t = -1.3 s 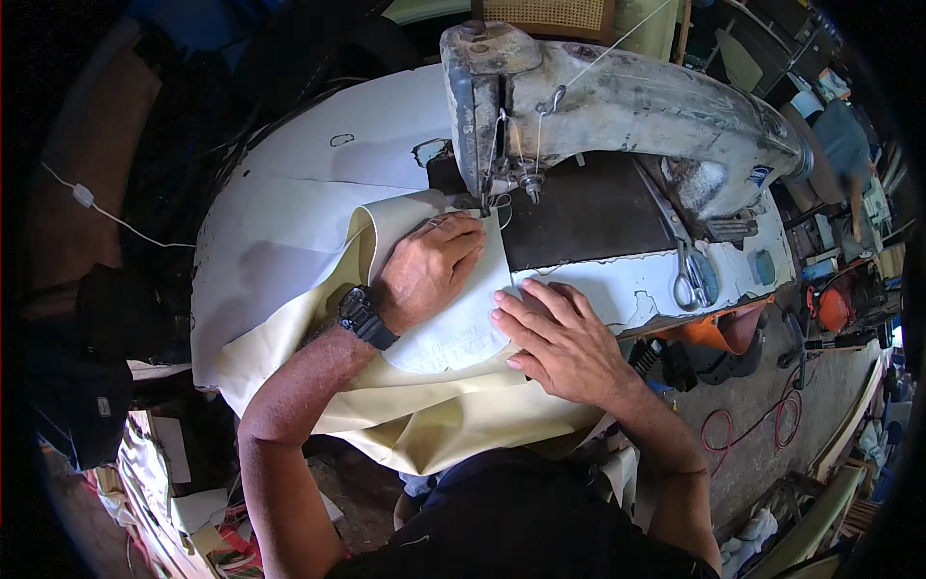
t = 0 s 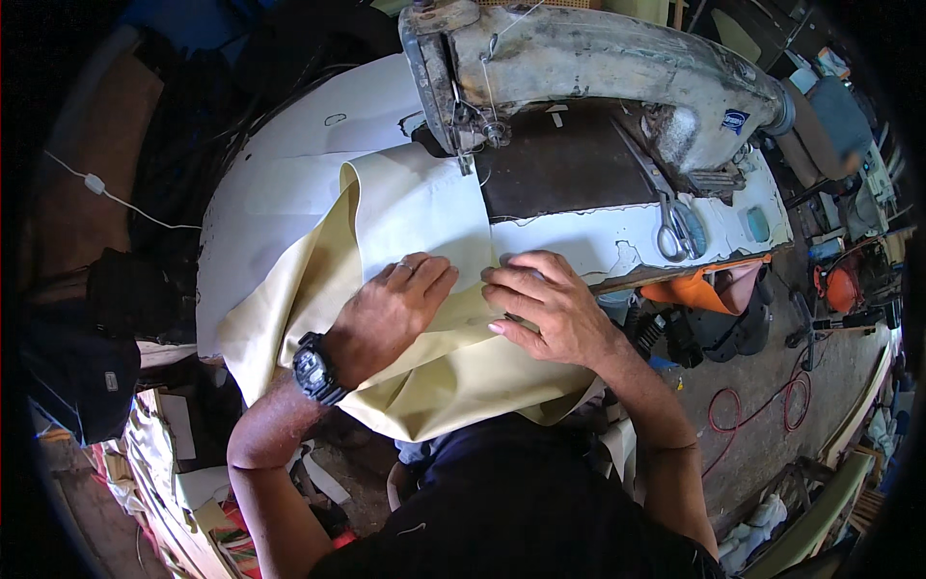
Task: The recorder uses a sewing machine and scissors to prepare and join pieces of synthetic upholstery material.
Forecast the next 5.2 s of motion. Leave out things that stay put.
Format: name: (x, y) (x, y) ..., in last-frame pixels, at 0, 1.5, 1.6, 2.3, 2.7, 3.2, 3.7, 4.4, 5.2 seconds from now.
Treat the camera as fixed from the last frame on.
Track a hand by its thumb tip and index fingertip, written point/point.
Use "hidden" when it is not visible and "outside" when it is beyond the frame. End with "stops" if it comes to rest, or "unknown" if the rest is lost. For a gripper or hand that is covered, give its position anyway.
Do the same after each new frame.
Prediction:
large pale yellow vinyl sheet: (405, 365) (381, 345) (382, 343) (373, 314) (356, 301) (359, 322) (365, 328) (368, 314) (366, 301)
white-backed vinyl strip: (422, 224) (422, 206) (422, 205) (405, 175) (405, 166) (405, 171) (404, 170) (389, 151) (388, 143)
left hand: (423, 301)/(448, 271) (442, 291)/(461, 269) (442, 290)/(461, 268) (437, 255)/(454, 235) (431, 246)/(454, 230) (431, 244)/(446, 230) (438, 244)/(452, 228) (430, 219)/(450, 198) (410, 215)/(441, 199)
right hand: (501, 327)/(491, 293) (479, 362)/(480, 317) (478, 362)/(480, 317) (466, 351)/(462, 282) (444, 365)/(440, 285) (436, 379)/(420, 298) (435, 375)/(420, 295) (415, 339)/(416, 252) unknown

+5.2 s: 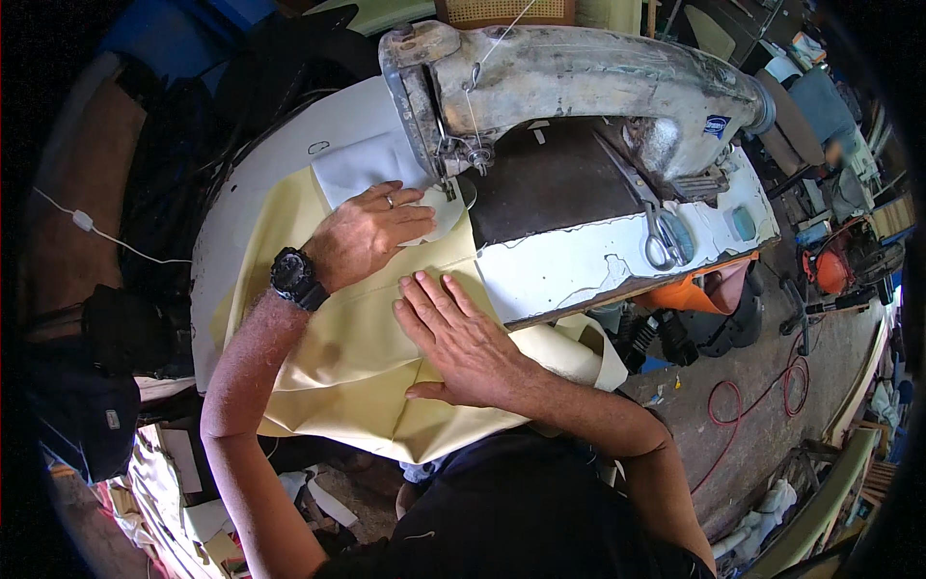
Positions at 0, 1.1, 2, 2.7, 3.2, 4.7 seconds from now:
large pale yellow vinyl sheet: (362, 330) (364, 341) (365, 360) (363, 361) (362, 369) (367, 286)
white-backed vinyl strip: (373, 171) (364, 175) (363, 186) (353, 182) (353, 185) (401, 125)
left hand: (399, 242)/(429, 225) (421, 241)/(436, 219) (428, 255)/(441, 235) (433, 238)/(442, 219) (439, 236)/(445, 216) (295, 239)/(256, 229)

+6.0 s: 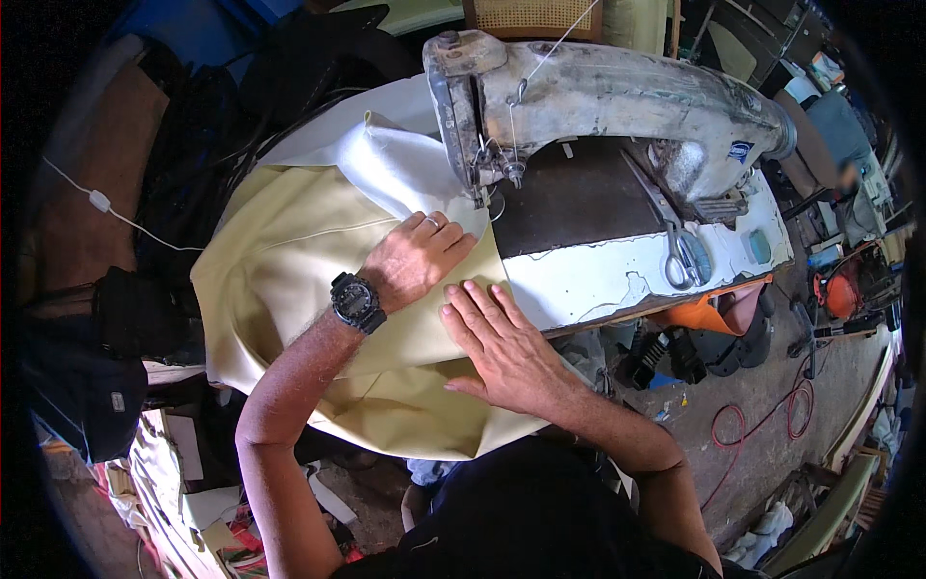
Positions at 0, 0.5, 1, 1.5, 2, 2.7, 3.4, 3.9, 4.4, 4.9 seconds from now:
large pale yellow vinyl sheet: (326, 282) (323, 292) (332, 297) (378, 318) (369, 315) (379, 324) (379, 338) (381, 343) stops
white-backed vinyl strip: (405, 177) (404, 184) (392, 186) (386, 163) (390, 159) (374, 181) (376, 192) stops
left hand: (445, 262)/(469, 237) (449, 263)/(472, 235) (462, 245)/(478, 224) (420, 217)/(430, 199) (400, 214)/(405, 202) (440, 243)/(459, 210) (441, 251)/(464, 231) (444, 244)/(456, 231) stops
right hand: (450, 385)/(449, 308) (448, 386)/(450, 308) (437, 379)/(452, 283) (434, 387)/(442, 294) unknown

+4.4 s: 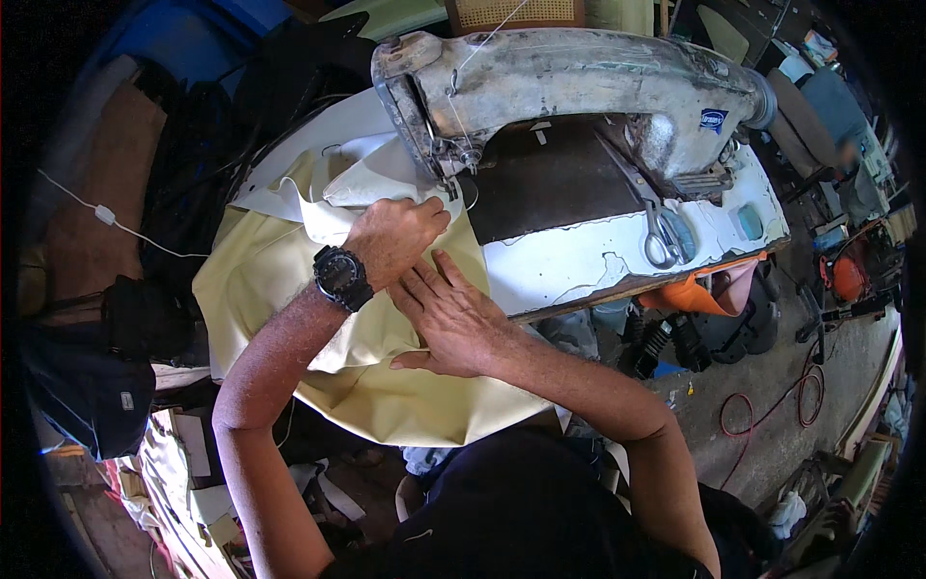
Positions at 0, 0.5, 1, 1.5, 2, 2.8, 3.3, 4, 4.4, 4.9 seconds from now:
large pale yellow vinyl sheet: (365, 333) (362, 336) (359, 340) (328, 301) (319, 303) (322, 318) (327, 315) (360, 325) (360, 322) (356, 317)
white-backed vinyl strip: (354, 191) (356, 192) (362, 186) (367, 192) (367, 194) (368, 200) (383, 202) (364, 206) stops
left hand: (424, 236)/(431, 224) (427, 234)/(434, 221) (431, 231)/(436, 220) (448, 228)/(442, 219) (450, 226)/(449, 220) (466, 232)/(456, 231) (478, 251)/(468, 222) (277, 330)/(252, 315) (278, 258)/(259, 251) (262, 249)/(241, 229)
right hand: (394, 361)/(394, 275) (387, 355)/(392, 272) (383, 351)/(390, 268) (369, 331)/(372, 259) (364, 312)/(363, 270) (396, 303)/(389, 268) (406, 320)/(395, 272) (545, 351)/(554, 321) (463, 362)/(466, 340) (499, 378)/(495, 350)

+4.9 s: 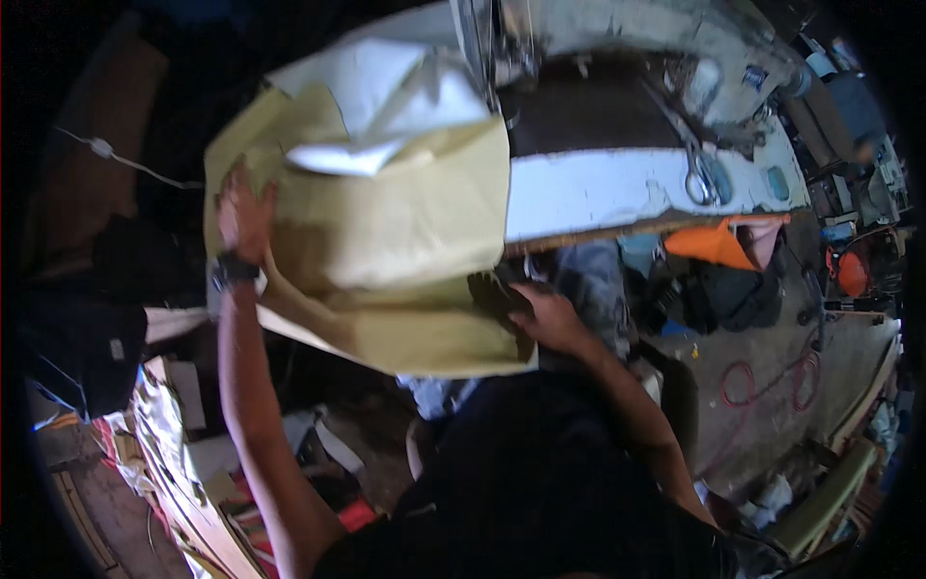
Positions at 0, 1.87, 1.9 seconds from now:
large pale yellow vinyl sheet: (369, 246) (332, 259) (334, 257)
white-backed vinyl strip: (398, 109) (447, 207) (449, 207)
left hand: (267, 175)/(244, 156) (486, 357)/(495, 345) (487, 359)/(496, 348)
right hand: (517, 318)/(513, 288) (495, 305)/(500, 310) (497, 304)/(503, 311)

